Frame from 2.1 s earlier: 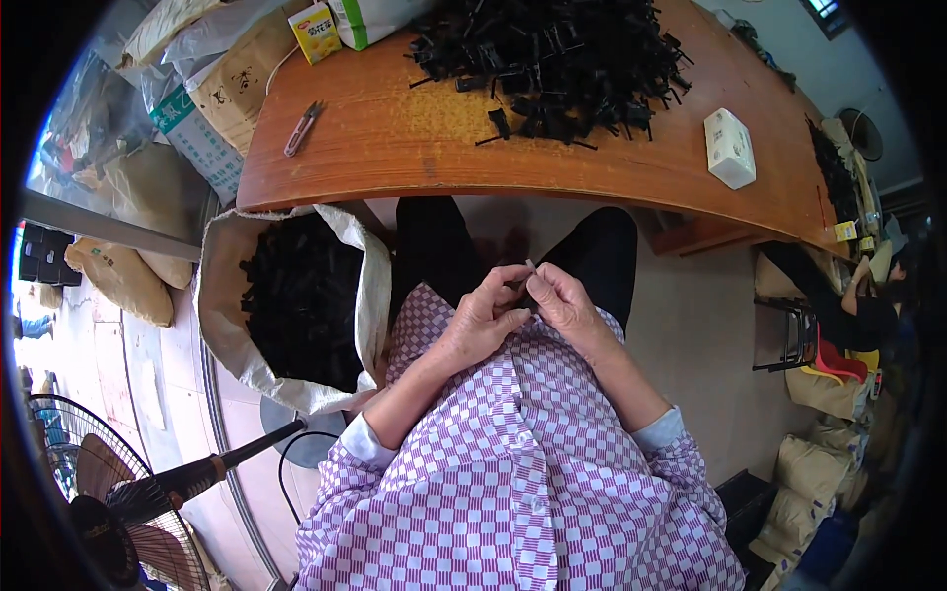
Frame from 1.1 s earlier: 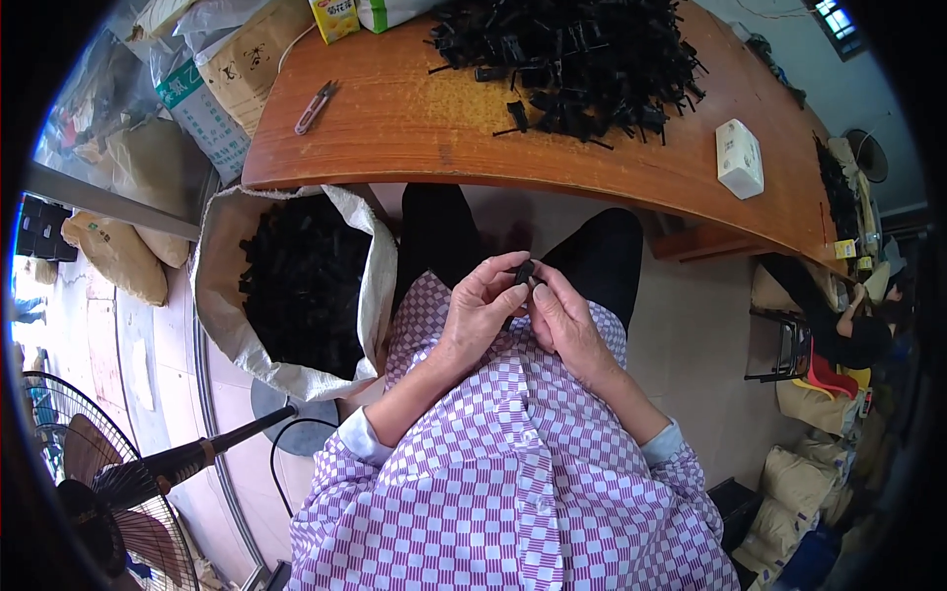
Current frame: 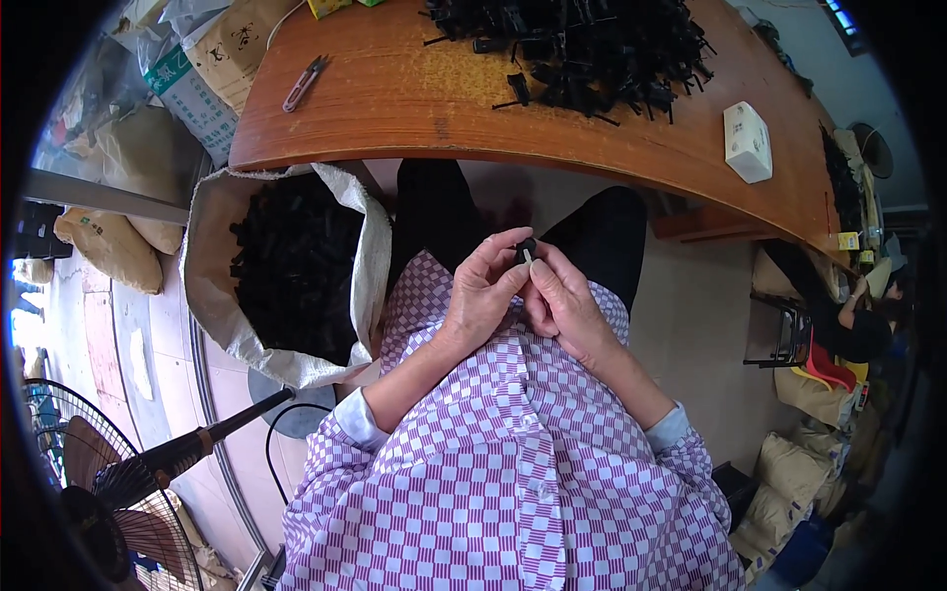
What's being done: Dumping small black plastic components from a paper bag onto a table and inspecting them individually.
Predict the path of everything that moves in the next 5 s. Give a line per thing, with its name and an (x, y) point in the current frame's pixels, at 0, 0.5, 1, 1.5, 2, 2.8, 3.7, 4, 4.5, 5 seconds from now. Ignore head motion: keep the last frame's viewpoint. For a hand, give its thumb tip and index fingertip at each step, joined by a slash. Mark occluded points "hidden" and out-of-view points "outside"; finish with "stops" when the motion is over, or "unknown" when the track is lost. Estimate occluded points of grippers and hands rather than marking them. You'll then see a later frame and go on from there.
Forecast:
small metal blade tool: (528, 257) (535, 252) (543, 240) (526, 229) (543, 249) (512, 253) (506, 252) (515, 251) (531, 248) (513, 254)
small black plastic component: (525, 248) (531, 246) (533, 237) (513, 229) (533, 249) (505, 248) (505, 249) (493, 252) (510, 267) (492, 263)
left hand: (527, 269)/(530, 233) (530, 265)/(530, 228) (534, 253)/(535, 219) (520, 244)/(520, 211) (526, 263)/(530, 231) (506, 265)/(509, 231) (500, 263)/(509, 229) (488, 258)/(499, 229) (506, 280)/(515, 248) (498, 277)/(501, 251)
right hand: (539, 261)/(519, 252) (542, 262)/(523, 246) (540, 248)/(524, 237) (527, 236)/(508, 228) (536, 247)/(517, 242) (520, 259)/(499, 251) (515, 255)/(501, 255) (518, 262)/(500, 258) (525, 270)/(518, 275) (521, 267)/(509, 276)

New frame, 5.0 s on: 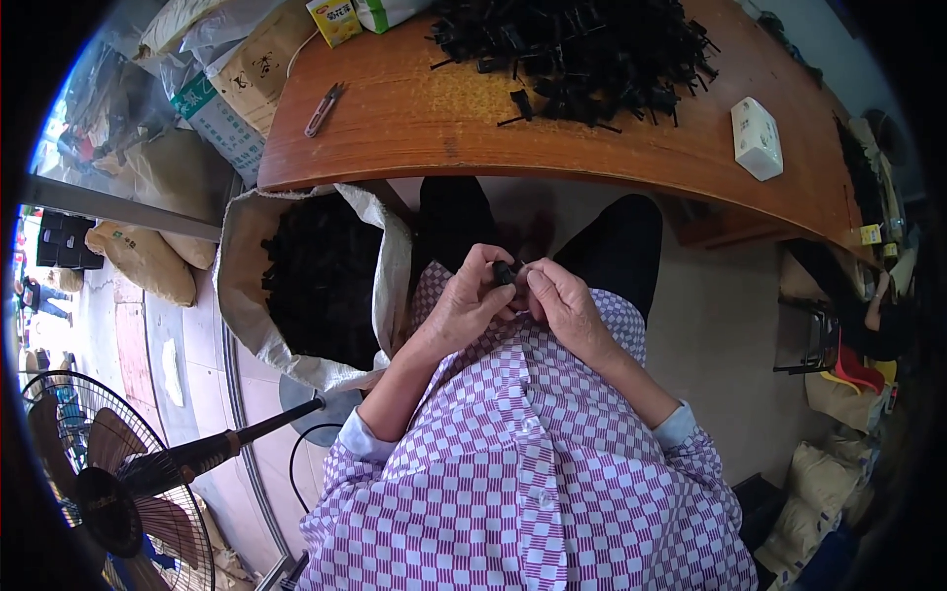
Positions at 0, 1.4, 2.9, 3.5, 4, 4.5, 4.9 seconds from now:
small metal blade tool: (522, 264) (511, 277) (537, 93) (533, 225) (529, 251) (519, 261) (519, 261)
small black plastic component: (521, 103) (521, 103) (519, 90) (511, 205) (509, 244) (509, 259) (512, 262)
left hand: (509, 287)/(511, 262) (509, 290)/(507, 269) (399, 230)/(378, 193) (518, 218)/(511, 183) (523, 257)/(513, 234) (512, 273)/(510, 245) (512, 271)/(512, 244)
right hand: (529, 276)/(520, 286) (517, 287)/(508, 285) (543, 106)/(543, 99) (535, 234)/(525, 213) (540, 258)/(530, 253) (526, 268)/(522, 266) (523, 269)/(518, 265)

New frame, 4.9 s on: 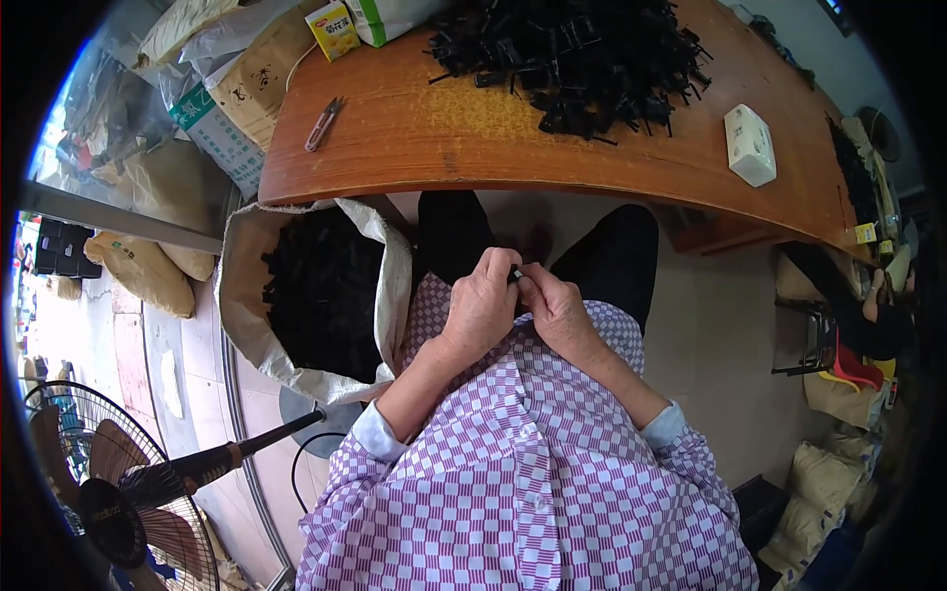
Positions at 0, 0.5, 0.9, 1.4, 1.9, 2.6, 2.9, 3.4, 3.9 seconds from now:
small metal blade tool: (518, 273) (565, 255) (558, 258) (550, 262) (521, 272) (516, 273) (576, 158) (602, 110) (541, 216)
small black plastic component: (512, 275) (514, 260) (542, 288) (533, 281) (514, 268) (513, 274) (366, 247) hidden hidden
small black plastic component: hidden hidden hidden hidden hidden hidden hidden (588, 134) (493, 207)
left hand: (512, 283)/(511, 257) (508, 257)/(512, 229) (531, 283)/(546, 256) (523, 296)/(534, 258) (515, 285)/(521, 248) (508, 283)/(519, 247) (368, 253)/(363, 220) (386, 242)/(376, 207) (484, 206)/(489, 185)
right hand: (522, 281)/(517, 277) (556, 270)/(546, 273) (550, 281)/(539, 275) (539, 283)/(529, 275) (530, 278)/(515, 262) (522, 278)/(507, 258) (564, 167)/(567, 178) (590, 116)/(591, 128) (527, 229)/(526, 245)

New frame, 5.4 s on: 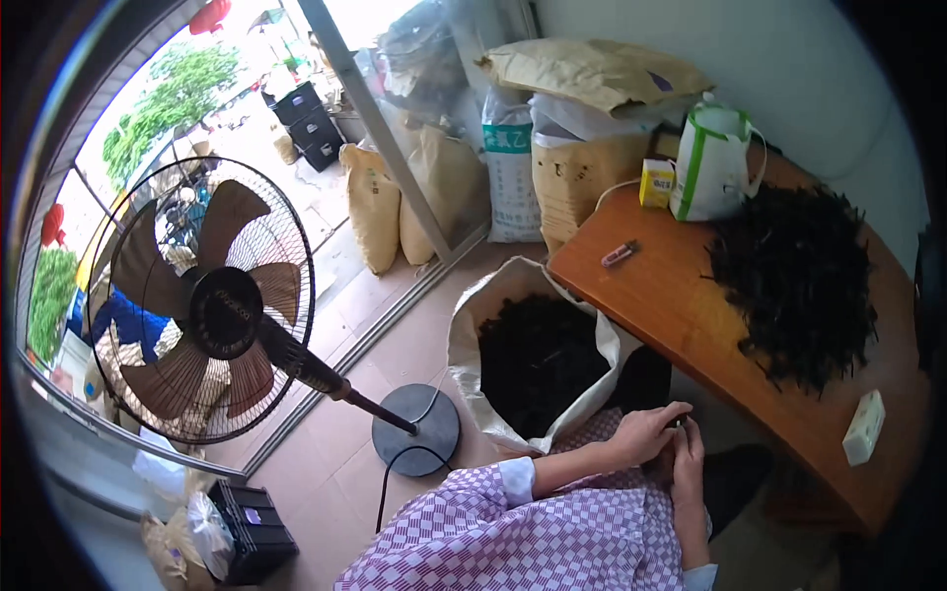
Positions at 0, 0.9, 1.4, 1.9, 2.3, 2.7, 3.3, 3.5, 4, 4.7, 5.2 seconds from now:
small metal blade tool: hidden (691, 412) (679, 424) (670, 425) (658, 436) (655, 421) (783, 376) (795, 346) (707, 400) (687, 432) (667, 431)
small black plastic component: (681, 420) (678, 423) (667, 428) (656, 422) (652, 430) (648, 418) hidden hidden hidden hidden hidden
small black plastic component: (771, 356) (771, 356) (771, 356) (771, 356) (771, 356) (771, 356) (786, 372) (790, 358) (684, 376) (666, 410) (660, 426)
left hand: (669, 430)/(684, 404) (674, 426)/(689, 410) (666, 445)/(676, 422) (656, 435)/(663, 416) (652, 444)/(657, 427) (644, 422)/(650, 406) (546, 355)/(546, 341) (597, 352)/(593, 324) (693, 382)/(697, 367) (670, 420)/(675, 401) (658, 437)/(665, 418)
right hand: (683, 425)/(677, 414) (686, 417)/(682, 419) (668, 430)/(666, 432) (674, 430)/(662, 440) (661, 443)/(656, 443) (659, 427)/(658, 422) (782, 380)/(784, 383) (788, 354)/(788, 365) (697, 402)/(696, 412) (689, 434)/(686, 431) (669, 438)/(666, 438)

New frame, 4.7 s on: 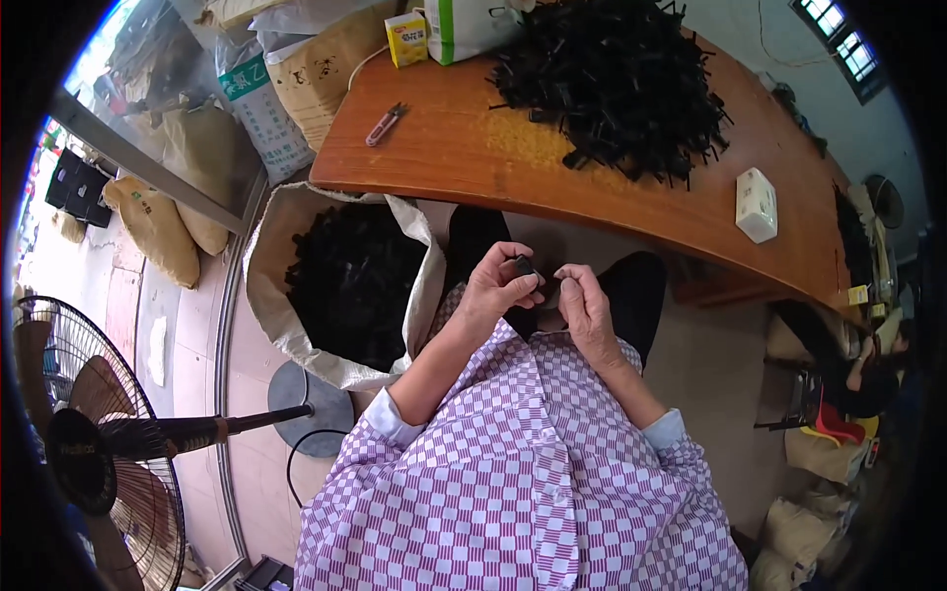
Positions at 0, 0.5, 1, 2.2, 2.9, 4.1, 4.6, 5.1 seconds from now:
small metal blade tool: (559, 281) (536, 288) (535, 273) (550, 279) (536, 279) (551, 225) (551, 259) (541, 279)
small black plastic component: (522, 269) (525, 287) (524, 276) (542, 285) (533, 279) hidden hidden hidden
small black plastic component: (576, 158) (576, 158) (576, 158) (576, 158) (576, 158) (521, 230) (525, 264) (534, 276)
left hand: (534, 277)/(529, 254) (530, 298)/(528, 275) (531, 282)/(526, 263) (531, 300)/(540, 270) (530, 293)/(538, 264) (526, 244)/(513, 184) (531, 279)/(527, 245) (536, 291)/(539, 266)
right hand: (564, 283)/(559, 280) (543, 295)/(540, 296) (545, 288)/(542, 281) (557, 287)/(539, 284) (540, 285)/(526, 273) (542, 230)/(549, 249) (551, 265)/(544, 283) (547, 285)/(538, 290)

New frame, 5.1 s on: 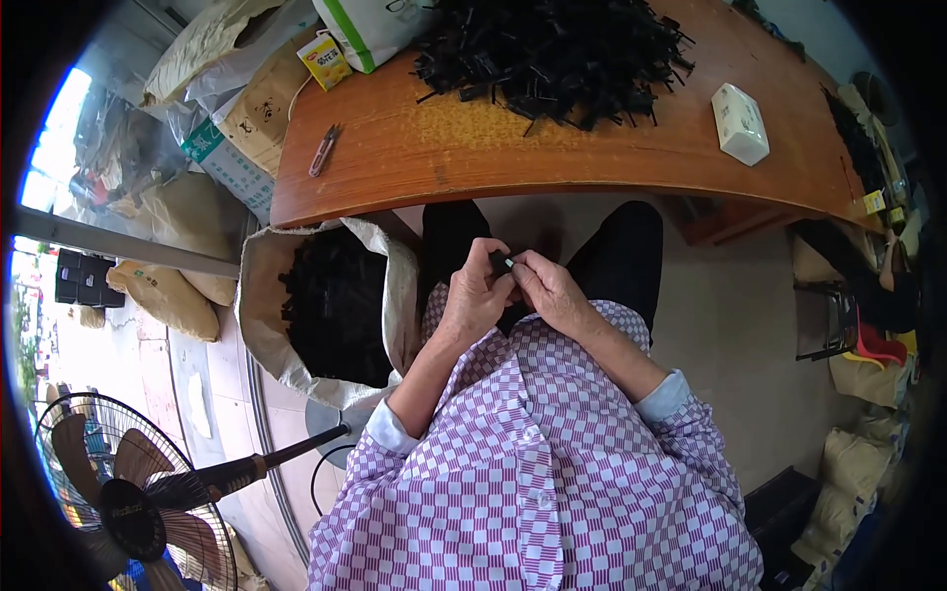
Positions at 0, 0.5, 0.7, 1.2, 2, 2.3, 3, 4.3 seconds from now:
small metal blade tool: (509, 263) (508, 264) (512, 255) (534, 246) (535, 249) (521, 259) (513, 260) (679, 125)
small black plastic component: (499, 263) (502, 267) (499, 260) (504, 271) (521, 267) (514, 260) (509, 259) hidden
left hand: (508, 276)/(504, 251) (506, 277)/(502, 255) (507, 268)/(500, 247) (492, 268)/(504, 239) (518, 286)/(522, 253) (516, 277)/(517, 243) (506, 276)/(510, 242) (494, 196)/(501, 179)
right hand: (516, 268)/(510, 274) (513, 271)/(512, 273) (521, 260)/(509, 259) (529, 258)/(518, 259) (532, 261)/(517, 266) (531, 263)/(509, 258) (517, 264)/(500, 257) (676, 135)/(684, 143)

